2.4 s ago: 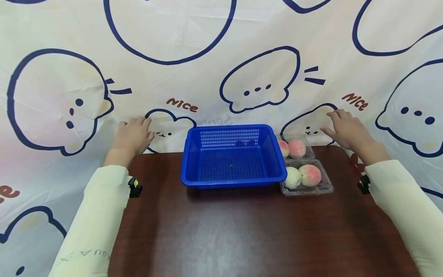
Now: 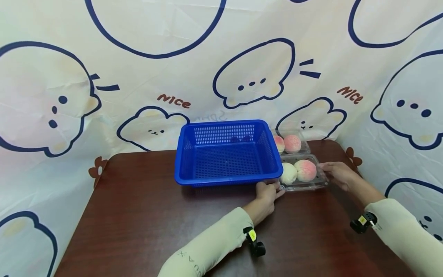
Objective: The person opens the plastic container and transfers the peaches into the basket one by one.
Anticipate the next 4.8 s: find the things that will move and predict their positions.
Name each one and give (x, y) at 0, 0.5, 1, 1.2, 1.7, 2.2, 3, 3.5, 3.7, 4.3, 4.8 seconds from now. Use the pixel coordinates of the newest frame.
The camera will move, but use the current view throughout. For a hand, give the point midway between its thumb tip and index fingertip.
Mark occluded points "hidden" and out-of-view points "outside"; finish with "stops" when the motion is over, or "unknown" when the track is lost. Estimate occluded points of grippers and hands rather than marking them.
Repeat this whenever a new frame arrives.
clear plastic clamshell container: (301, 173) (303, 176) (304, 194) (294, 202) (259, 208) (243, 208) (242, 207) stops
pale yellow peach: (288, 173) (290, 177) (289, 193) (280, 201) (246, 210) (230, 213) (229, 211) stops
left hand: (276, 181) (279, 187) (277, 205) (266, 213) (228, 221) (212, 223) (211, 219) (207, 206) (210, 205) stops
right hand: (315, 165) (317, 167) (319, 189) (312, 198) (279, 201) (264, 199) (262, 198) (260, 198) (239, 212) (217, 231) (217, 229)

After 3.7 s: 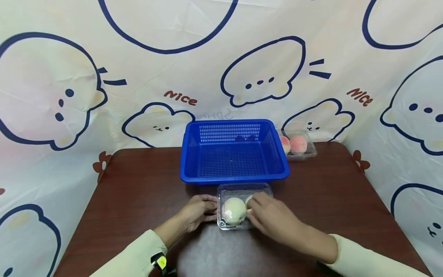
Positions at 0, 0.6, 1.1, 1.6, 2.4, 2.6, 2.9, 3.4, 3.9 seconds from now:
right hand: (244, 212) (221, 230) (222, 228) (221, 228) (220, 223) (221, 224) (218, 225) stops

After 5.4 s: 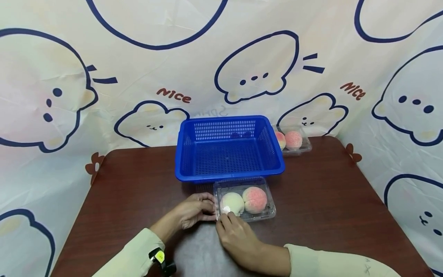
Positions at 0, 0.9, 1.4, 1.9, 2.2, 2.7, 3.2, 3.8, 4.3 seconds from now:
clear plastic clamshell container: (244, 200) (244, 199) (245, 199) (245, 199) (243, 200) (241, 201) (241, 204) (241, 214) (243, 216)
left hand: (211, 207) (212, 206) (212, 206) (212, 205) (210, 204) (208, 203) (209, 204) (206, 204) (208, 198)
right hand: (219, 225) (219, 222) (218, 218) (221, 222) (229, 216) (255, 208) (255, 221) (248, 236) (241, 238)

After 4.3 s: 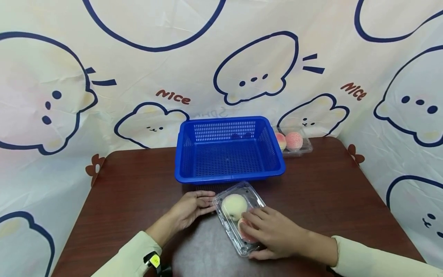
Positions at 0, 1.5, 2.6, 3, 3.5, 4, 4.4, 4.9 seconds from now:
clear plastic clamshell container: (243, 219) (243, 215) (243, 214) (243, 214) (241, 215) (249, 216) (255, 215) (250, 212)
pale yellow peach: (235, 207) (227, 202) stops
left hand: (208, 200) (215, 212) (215, 212) (214, 213) (213, 214) (212, 213) (207, 213) (205, 206)
right hand: (240, 241) (224, 248) (221, 245) (222, 242) (250, 241) (288, 237) (305, 235) (294, 239)

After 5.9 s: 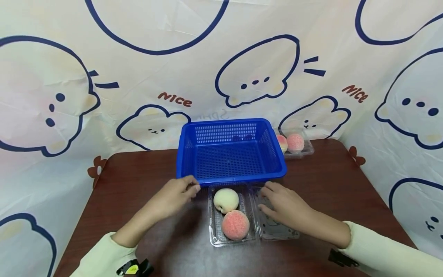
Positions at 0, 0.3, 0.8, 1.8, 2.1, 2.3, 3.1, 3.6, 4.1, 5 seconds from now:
pale yellow peach: (226, 201) (226, 201) (224, 200) (228, 200) (229, 198) (230, 198) (232, 175) (234, 144) (236, 134) (246, 127)
left hand: (195, 190) (189, 173) (184, 177) (189, 180) stops
right hand: (256, 204) (235, 200) (224, 202) (219, 203) (222, 200) (225, 198) (226, 176) (227, 146) (230, 137) (241, 127)

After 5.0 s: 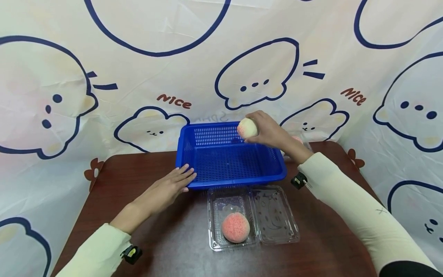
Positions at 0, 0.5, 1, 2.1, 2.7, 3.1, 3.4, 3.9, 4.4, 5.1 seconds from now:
pale yellow peach: (248, 129) (252, 128) (252, 129) (254, 138) (249, 139) (249, 142) (251, 144) stops
right hand: (241, 129) (245, 126) (245, 127) (247, 137) (242, 137) (241, 139) (244, 141) (243, 140) (244, 142) (237, 137)

